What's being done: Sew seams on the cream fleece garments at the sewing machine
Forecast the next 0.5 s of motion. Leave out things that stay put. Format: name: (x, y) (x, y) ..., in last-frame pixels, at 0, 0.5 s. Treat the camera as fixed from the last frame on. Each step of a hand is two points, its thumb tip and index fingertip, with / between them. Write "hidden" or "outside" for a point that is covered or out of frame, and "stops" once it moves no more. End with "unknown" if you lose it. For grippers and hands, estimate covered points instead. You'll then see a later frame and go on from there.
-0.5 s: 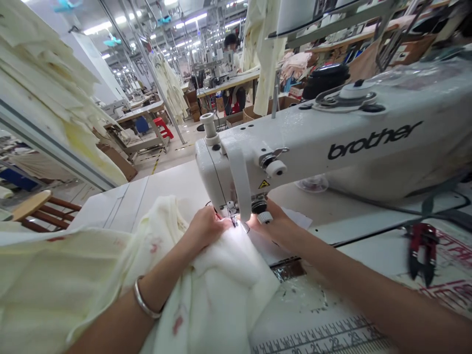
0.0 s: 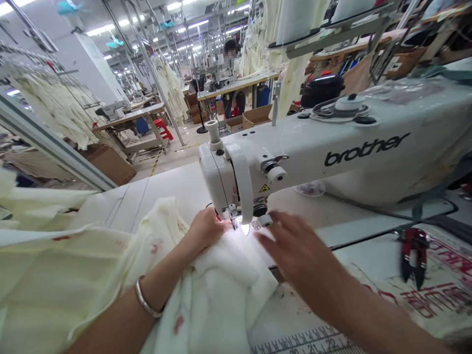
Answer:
right hand: (266, 244)/(252, 242) (261, 252)/(253, 266)

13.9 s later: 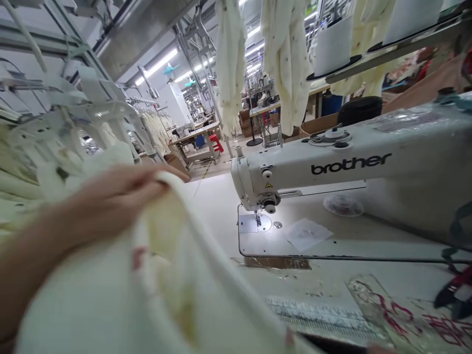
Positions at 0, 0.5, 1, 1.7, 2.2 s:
cream fleece garment with pink print: hidden (194, 247) (207, 224) (200, 230) (202, 231)

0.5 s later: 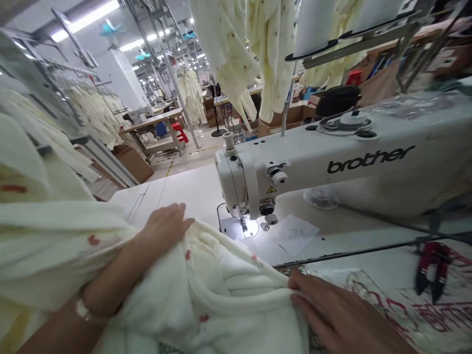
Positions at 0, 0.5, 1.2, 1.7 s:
cream fleece garment with pink print: (166, 290) (186, 257) (174, 268) (177, 271)
left hand: (190, 218)/(184, 218) (212, 305)/(219, 299) (287, 297)/(274, 276) (282, 284)/(271, 289)
right hand: (296, 292)/(292, 300) (332, 341)/(324, 353) (308, 288)/(311, 289) (322, 289)/(314, 289)

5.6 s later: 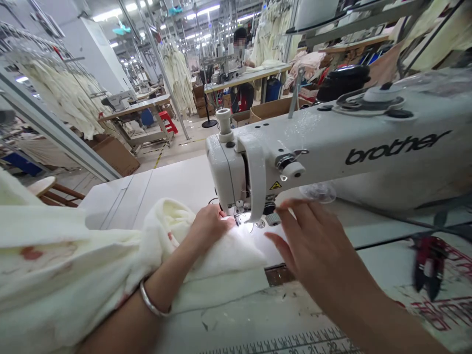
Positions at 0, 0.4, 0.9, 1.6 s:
cream fleece garment with pink print: (125, 267) (131, 266) (132, 263) (134, 262)
right hand: (265, 230)/(262, 219) (277, 263)/(263, 276) (256, 239)/(253, 254) (260, 238)/(253, 245)

